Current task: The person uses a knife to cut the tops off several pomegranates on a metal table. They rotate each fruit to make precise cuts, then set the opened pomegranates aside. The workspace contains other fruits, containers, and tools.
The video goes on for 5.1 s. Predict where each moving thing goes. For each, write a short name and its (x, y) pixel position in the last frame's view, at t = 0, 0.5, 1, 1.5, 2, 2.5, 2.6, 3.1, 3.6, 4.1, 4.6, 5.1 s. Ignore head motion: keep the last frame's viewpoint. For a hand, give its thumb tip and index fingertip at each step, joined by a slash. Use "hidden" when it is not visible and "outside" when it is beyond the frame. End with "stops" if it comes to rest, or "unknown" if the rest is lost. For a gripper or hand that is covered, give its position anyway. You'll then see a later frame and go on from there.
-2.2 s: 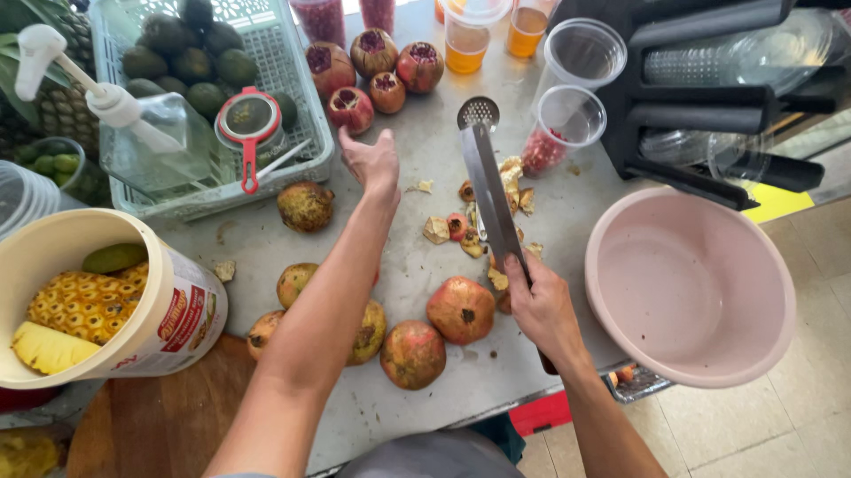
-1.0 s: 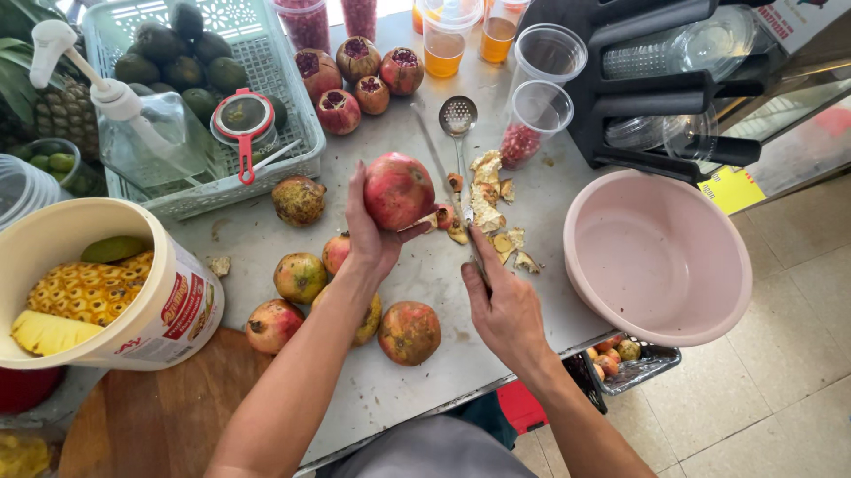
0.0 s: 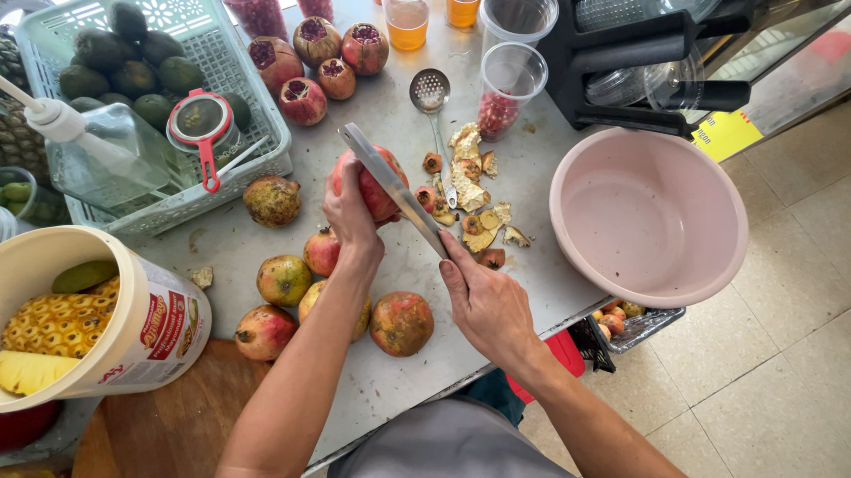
cleaver knife with wooden handle: (404, 202) (407, 198) (432, 186) (469, 145) (455, 150) (398, 168) (397, 170) (402, 151) (430, 206) (400, 179) (396, 155) (422, 220)
large red pomegranate: (372, 186) (363, 180) (396, 198) (420, 213) (389, 175) (384, 173) (384, 173) (392, 181) (340, 141) (362, 165) (388, 182) (336, 144)
left hand: (348, 158)/(353, 153) (346, 156)/(345, 150) (373, 173)/(378, 161) (404, 198)/(381, 159) (341, 150)/(383, 147) (341, 148)/(368, 142) (341, 150)/(368, 142) (357, 158)/(383, 148) (290, 129)/(342, 113) (320, 134)/(362, 145) (345, 154)/(368, 155) (289, 119)/(341, 124)
right hand: (443, 264)/(443, 230) (446, 261)/(446, 227) (454, 225)/(448, 207) (458, 188)/(452, 200) (460, 217)/(448, 216) (435, 243)/(433, 215) (434, 242)/(433, 218) (436, 224)/(437, 201) (467, 274)/(461, 251) (438, 246)/(436, 219) (434, 224)/(434, 200) (462, 276)/(457, 251)

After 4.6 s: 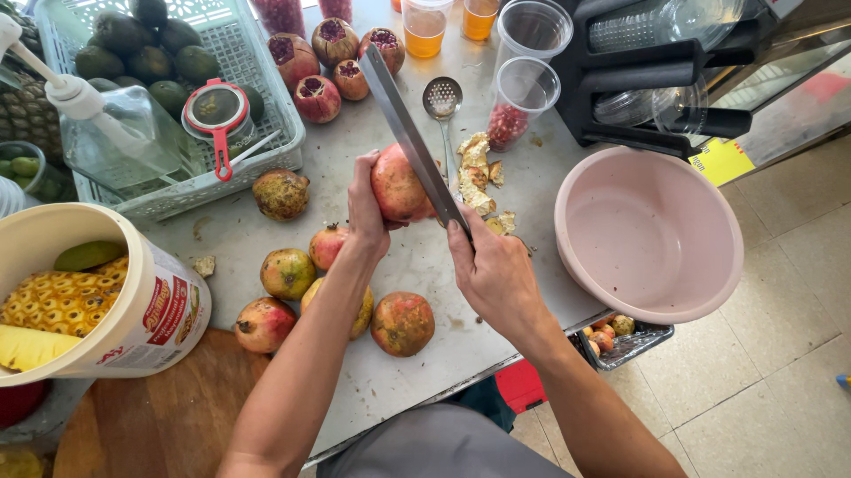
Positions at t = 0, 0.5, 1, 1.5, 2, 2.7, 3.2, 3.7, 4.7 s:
cleaver knife with wooden handle: (419, 157) (437, 221) (431, 181) (418, 183) (414, 164) (440, 197) (416, 182) (417, 169) (423, 186)
large red pomegranate: (404, 183) (358, 143) (374, 156) (380, 167) (397, 181) (347, 143) (376, 166) (389, 177) (367, 161)
left hand: (365, 153)/(386, 156) (314, 115)/(362, 124) (327, 125)/(381, 132) (341, 130)/(385, 148) (362, 143)/(387, 162) (297, 128)/(363, 129) (334, 131)/(379, 147) (352, 145)/(381, 153) (312, 133)/(367, 136)
right hand: (452, 226)/(451, 203) (473, 278)/(469, 254) (463, 247)/(460, 219) (451, 249)/(449, 221) (447, 230)/(446, 206) (473, 258)/(470, 240) (449, 248)/(444, 220) (450, 238)/(449, 217) (458, 253)/(455, 224)

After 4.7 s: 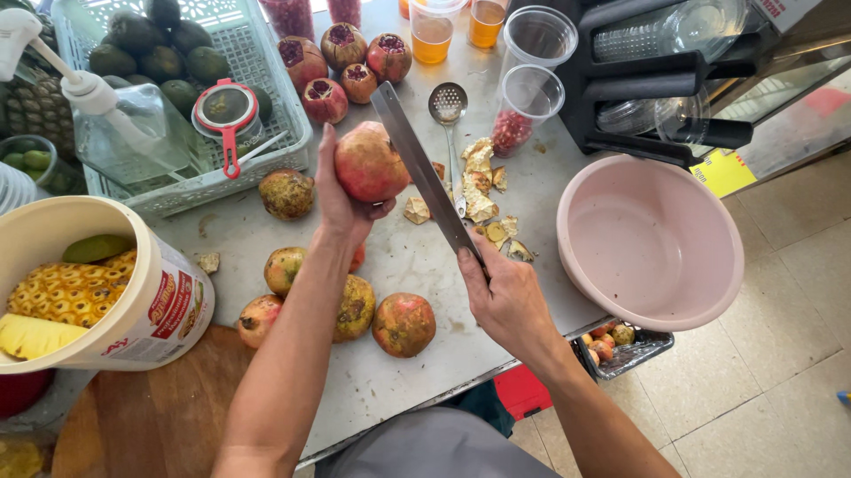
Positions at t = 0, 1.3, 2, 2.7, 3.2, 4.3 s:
cleaver knife with wooden handle: (428, 186) (444, 227) (435, 218) (434, 209) (422, 197) (463, 131)
large red pomegranate: (372, 162) (351, 154) (351, 155) (349, 145) (354, 150) (422, 208)
left hand: (320, 133)/(373, 137) (312, 132)/(355, 135) (320, 132)/(350, 130) (316, 122)/(335, 111) (313, 140)/(334, 130) (389, 186)/(431, 185)
right hand: (461, 253)/(459, 225) (482, 284)/(476, 250) (486, 270)/(477, 242) (493, 260)/(480, 237) (475, 260)/(468, 235) (446, 183)/(454, 187)

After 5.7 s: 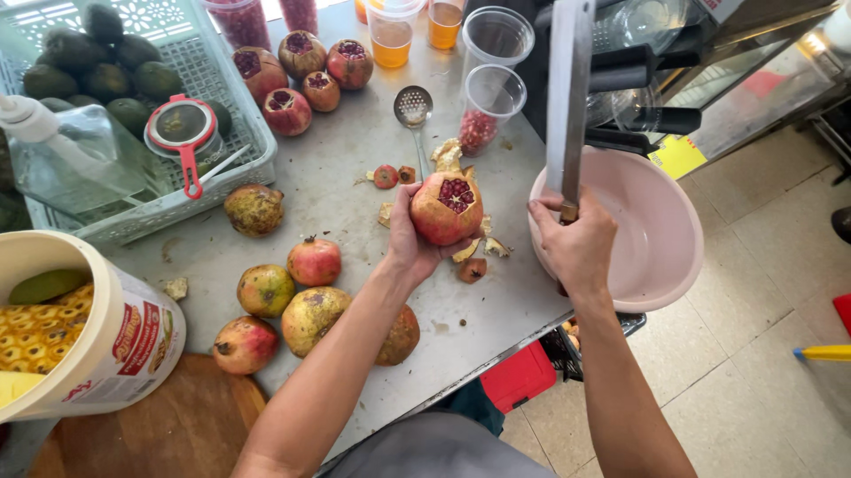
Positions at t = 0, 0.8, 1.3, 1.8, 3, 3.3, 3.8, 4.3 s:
cleaver knife with wooden handle: (566, 133) (462, 144) (407, 185) (407, 173) (409, 183) (410, 183) (412, 185) (427, 227)
large red pomegranate: (445, 208) (394, 187) (381, 178) (388, 182) (371, 167) (373, 166) (374, 161) (326, 134)
left hand: (414, 185)/(457, 189) (418, 221)/(375, 155) (400, 219)/(363, 140) (407, 218)/(372, 146) (389, 206)/(353, 126) (391, 209)/(356, 127) (391, 200)/(356, 125) (303, 141)/(316, 119)
right hand: (533, 199)/(548, 191) (459, 212)/(447, 217) (440, 256)/(439, 227) (440, 244)/(440, 214) (442, 255)/(439, 226) (443, 254)/(440, 225) (451, 259)/(446, 228) (464, 288)/(461, 256)

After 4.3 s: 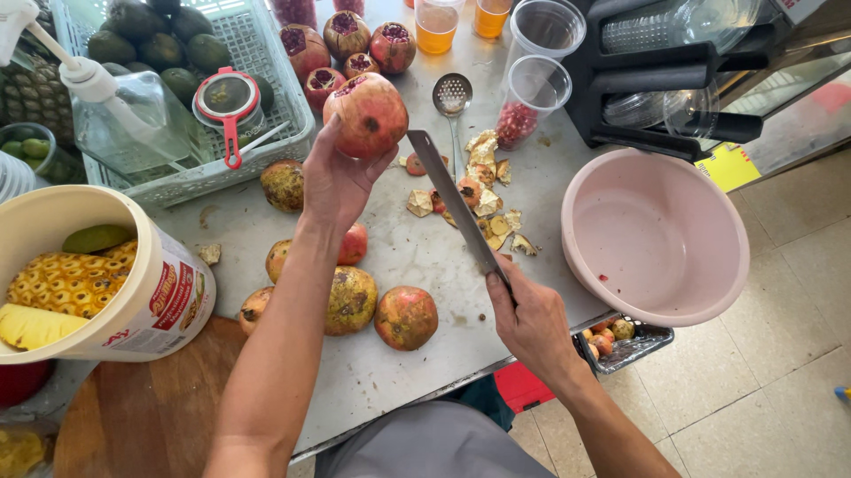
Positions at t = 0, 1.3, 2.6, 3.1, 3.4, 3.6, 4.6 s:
cleaver knife with wooden handle: (459, 215) (449, 158) (456, 169) (453, 171) (452, 168) (460, 210) (456, 167)
large red pomegranate: (366, 116) (422, 155) (407, 142) (419, 150) (418, 151) (400, 131) (410, 150)
left hand: (344, 120)/(357, 100) (431, 192)/(406, 117) (415, 177)/(386, 104) (421, 182)/(397, 110) (416, 177)/(394, 111) (390, 147)/(373, 101) (419, 189)/(396, 110)
right hand: (491, 279)/(490, 248) (474, 234)/(475, 201) (483, 245)/(485, 218) (482, 246)/(482, 214) (482, 246)/(481, 214) (490, 274)/(487, 241) (483, 243)/(482, 212)

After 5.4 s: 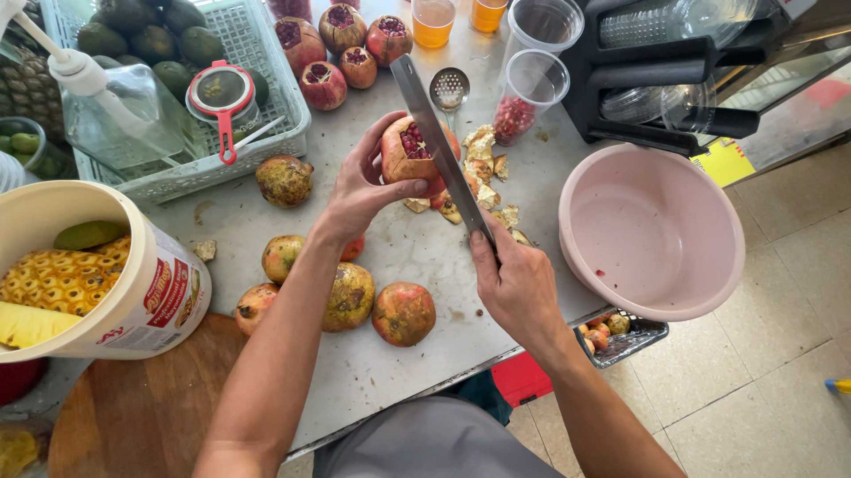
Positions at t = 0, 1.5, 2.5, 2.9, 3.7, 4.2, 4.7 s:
cleaver knife with wooden handle: (445, 161) (482, 175) (476, 157) (439, 176) (432, 187) (432, 187) (424, 182)
large red pomegranate: (419, 155) (411, 133) (394, 74) (403, 82) stops
brownish-yellow blemished pomegranate: (285, 179) (285, 179) (285, 179) (285, 179) (285, 179) (292, 168) (343, 161)
left hand: (426, 193)/(406, 114) (399, 165)/(379, 101) (421, 87)/(362, 59) (376, 77)/(387, 77) (369, 105)/(370, 107) (317, 158)/(278, 173) (335, 152)/(319, 137)
right hand: (474, 234)/(472, 201) (497, 241)/(493, 223) (486, 206)/(492, 184) (450, 212)/(450, 181) unknown

